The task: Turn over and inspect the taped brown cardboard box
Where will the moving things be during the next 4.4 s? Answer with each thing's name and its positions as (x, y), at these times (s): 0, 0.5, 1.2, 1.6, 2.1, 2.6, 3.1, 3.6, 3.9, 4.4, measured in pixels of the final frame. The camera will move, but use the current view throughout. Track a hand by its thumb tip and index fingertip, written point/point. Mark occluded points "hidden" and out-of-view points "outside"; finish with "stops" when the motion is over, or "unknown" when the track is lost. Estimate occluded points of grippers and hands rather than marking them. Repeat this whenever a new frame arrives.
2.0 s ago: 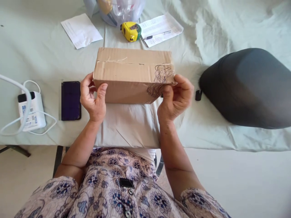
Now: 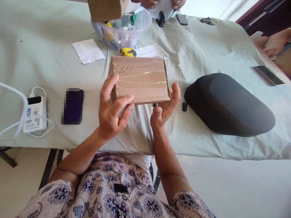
taped brown cardboard box: (140, 81) (148, 86) (144, 85) (143, 93) (136, 91) (132, 81) (127, 79) (135, 79) (146, 84) (144, 85)
left hand: (135, 108)/(131, 99) (138, 117)/(137, 98) (129, 113)/(116, 82) (124, 113)/(115, 89) (130, 104)/(117, 91) (121, 102)/(117, 93) (114, 96)/(101, 92) (109, 103)/(97, 94) (112, 107)/(103, 95) (112, 101)/(107, 94)
right hand: (155, 111)/(168, 84) (177, 110)/(176, 90) (156, 118)/(174, 86) (166, 107)/(168, 86) (154, 107)/(156, 101) (143, 104)/(148, 101) (132, 111)/(136, 105) (145, 103)/(165, 83) (178, 101)/(183, 83) (166, 106)/(184, 82)

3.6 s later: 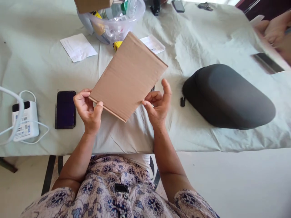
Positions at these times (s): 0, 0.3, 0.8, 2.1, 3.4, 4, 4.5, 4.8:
taped brown cardboard box: (128, 77) (140, 82) (138, 83) (135, 97) (117, 87) (115, 83) (118, 73) (121, 82)
left hand: (102, 105)/(89, 95) (105, 110)/(94, 97) (105, 103)/(100, 94) (105, 88)/(112, 85) (90, 79)/(94, 74) (89, 89)/(87, 75) (98, 97)/(89, 83) (110, 97)/(95, 85)
right hand: (141, 102)/(160, 79) (175, 98)/(180, 77) (163, 106)/(180, 78) (161, 119)/(177, 97) (134, 117)/(146, 95) (150, 86)/(147, 77) (156, 88)/(150, 88) (141, 92)/(148, 87)

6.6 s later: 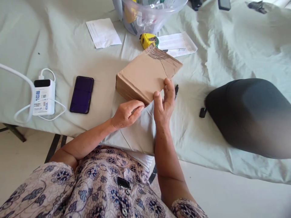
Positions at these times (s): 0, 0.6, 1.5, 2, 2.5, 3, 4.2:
taped brown cardboard box: (146, 75) (141, 75) (160, 66) (160, 70) (166, 70) (162, 70) (163, 68)
left hand: (143, 107)/(145, 109) (131, 91)/(118, 75) (138, 101)/(128, 75) (126, 90)/(126, 83) (127, 92)/(128, 80) (123, 91)/(125, 77) (144, 89)/(141, 55)
right hand: (154, 94)/(164, 79) (152, 98)/(156, 82) (156, 98)/(178, 79) (163, 100)/(174, 91) (167, 98)/(178, 85) (167, 99)/(170, 91) (148, 80)/(169, 67)

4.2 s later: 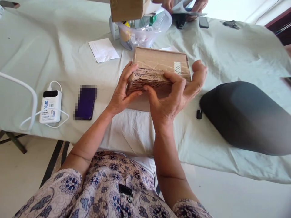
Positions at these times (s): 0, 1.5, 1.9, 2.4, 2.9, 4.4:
black marker pen: (171, 98) (171, 98) (170, 102) (195, 100) (152, 122) hidden
left hand: (142, 94)/(138, 67) (144, 99)/(135, 67) (143, 98)/(134, 67) (144, 99)/(135, 68) (142, 98)/(134, 68) (141, 101)/(131, 68)
right hand: (145, 87)/(162, 76) (171, 91)/(189, 75) (166, 101)/(166, 97) (196, 102)/(197, 97) (138, 117)/(136, 111) (155, 99)/(159, 93)

